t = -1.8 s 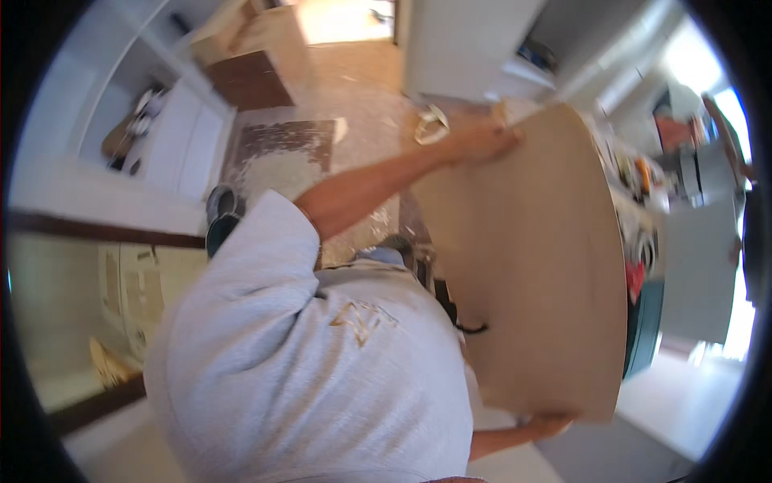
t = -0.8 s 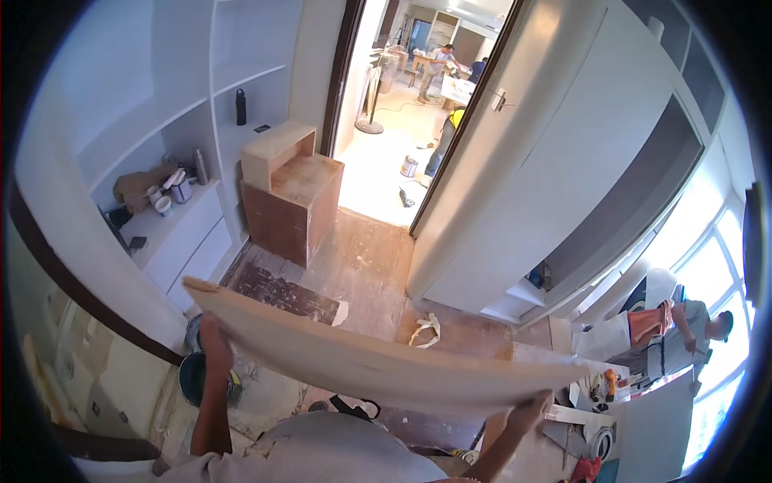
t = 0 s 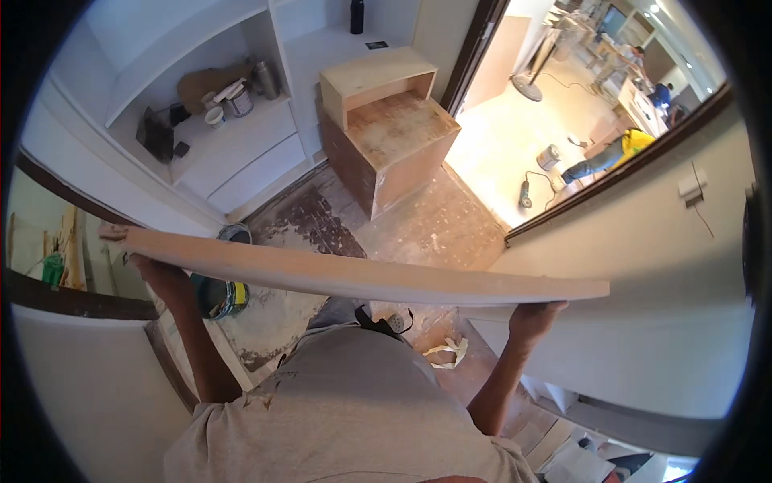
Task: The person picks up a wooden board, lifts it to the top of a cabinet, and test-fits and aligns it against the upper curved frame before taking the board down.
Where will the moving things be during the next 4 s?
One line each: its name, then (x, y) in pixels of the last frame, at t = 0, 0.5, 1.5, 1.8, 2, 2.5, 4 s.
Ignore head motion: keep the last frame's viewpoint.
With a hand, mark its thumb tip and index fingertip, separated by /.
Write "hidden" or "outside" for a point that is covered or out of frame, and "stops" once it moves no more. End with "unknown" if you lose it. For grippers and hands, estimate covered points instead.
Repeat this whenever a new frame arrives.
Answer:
plywood board: (350, 280) (404, 38) (368, 27) (369, 26) (363, 47) (375, 31) (379, 27)
left hand: (142, 249)/(146, 233) (146, 166)/(141, 157) (257, 51)/(251, 56) (256, 46)/(250, 52) outside outside outside
right hand: (559, 292)/(554, 276) (568, 43)/(550, 28) (461, 2)/(446, 2) (459, 9)/(440, 10) (457, 19)/(445, 25) (427, 66)/(428, 61) (427, 62)/(423, 59)

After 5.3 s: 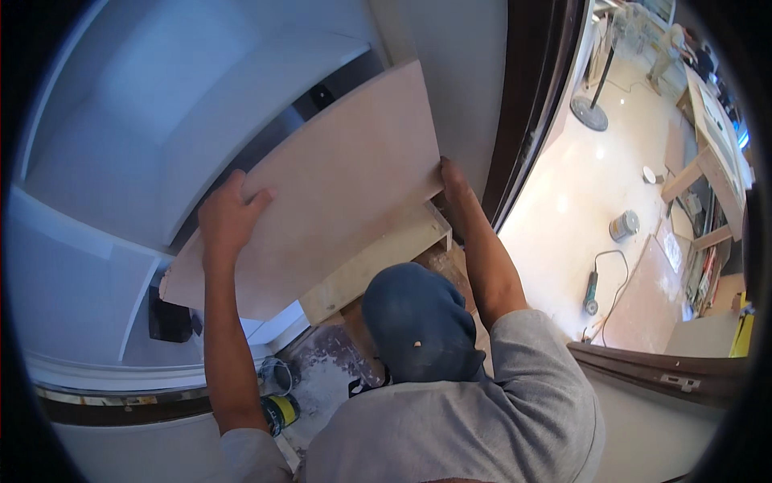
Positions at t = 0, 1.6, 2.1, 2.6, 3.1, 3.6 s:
plywood board: (320, 199) (288, 191) (304, 192) (320, 231) (63, 114) hidden
left hand: (272, 188)/(242, 184) (267, 212)/(262, 194) (282, 220)/(273, 213) (305, 227)/(307, 230) (88, 171)/(103, 175) unknown

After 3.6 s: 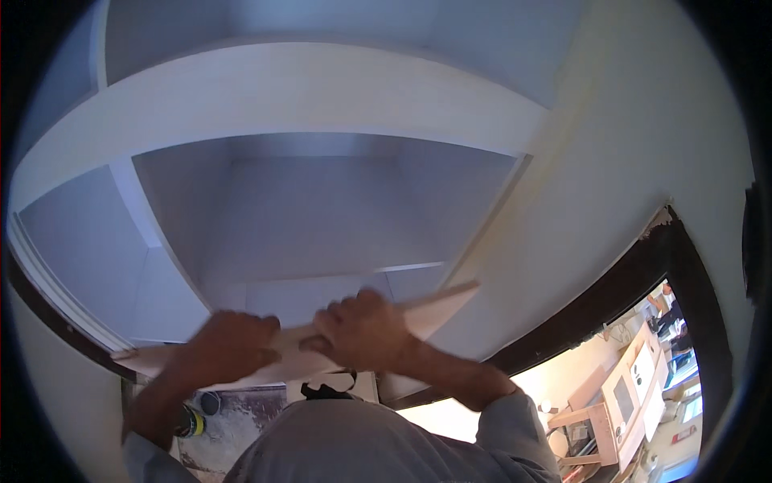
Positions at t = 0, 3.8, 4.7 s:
plywood board: (296, 344) outside outside
left hand: (277, 355)/(261, 335) (283, 60)/(308, 0) (290, 59)/(320, 2)

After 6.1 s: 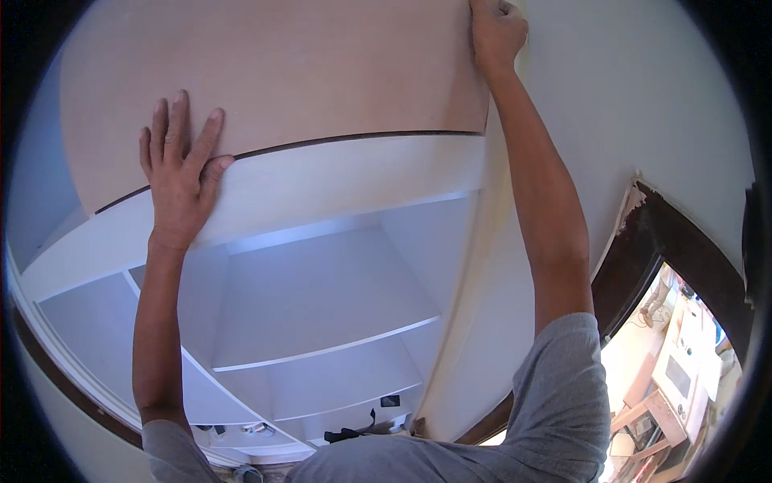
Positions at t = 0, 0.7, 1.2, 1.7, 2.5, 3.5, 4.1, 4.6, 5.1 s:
plywood board: (271, 42) (269, 49) (256, 57) (257, 46) (246, 31) (240, 25) (280, 23) (294, 20) (283, 23)
left hand: (230, 154)/(222, 106) (228, 157)/(220, 108) (216, 162)/(207, 115) (113, 123)/(78, 118) (87, 107)/(78, 118) (62, 116)/(68, 129) (61, 113)/(66, 125) (64, 112)/(65, 131) (56, 115)/(56, 129)
right hand: outside/(502, 4) outside/(500, 5) outside outside outside outside outside (450, 32)/(485, 30) (441, 27)/(483, 24)

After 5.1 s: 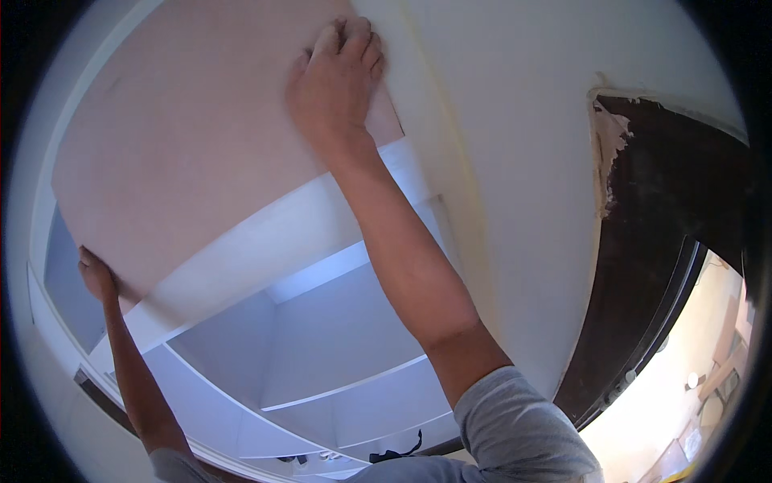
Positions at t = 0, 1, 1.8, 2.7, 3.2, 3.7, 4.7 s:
plywood board: (199, 121) (202, 115) (166, 137) (203, 131) (194, 122) (195, 123) (201, 155)
left hand: (81, 243)/(87, 249) (95, 227)/(104, 234) (78, 236)/(90, 254) (82, 230)/(89, 249) (75, 231)/(83, 249) (78, 232)/(85, 246) (77, 238)/(84, 252)
right hand: (305, 51)/(345, 18) (375, 29)/(397, 18) (351, 27)/(379, 14) (343, 31)/(361, 27) (340, 11)/(347, 9) (336, 3)/(351, 2) outside

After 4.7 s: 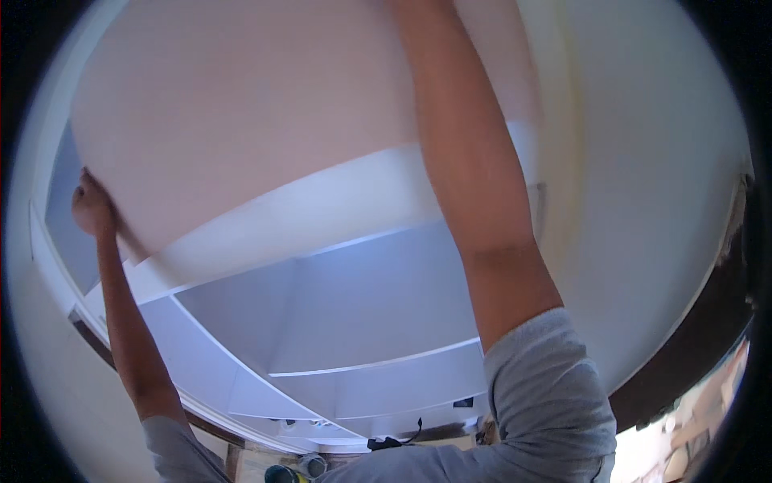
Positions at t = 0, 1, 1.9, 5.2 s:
plywood board: (259, 78) (275, 83) (262, 70) (228, 84)
left hand: (86, 166)/(92, 183) (92, 151)/(95, 175) (89, 151)/(98, 177) (87, 133)/(102, 154)

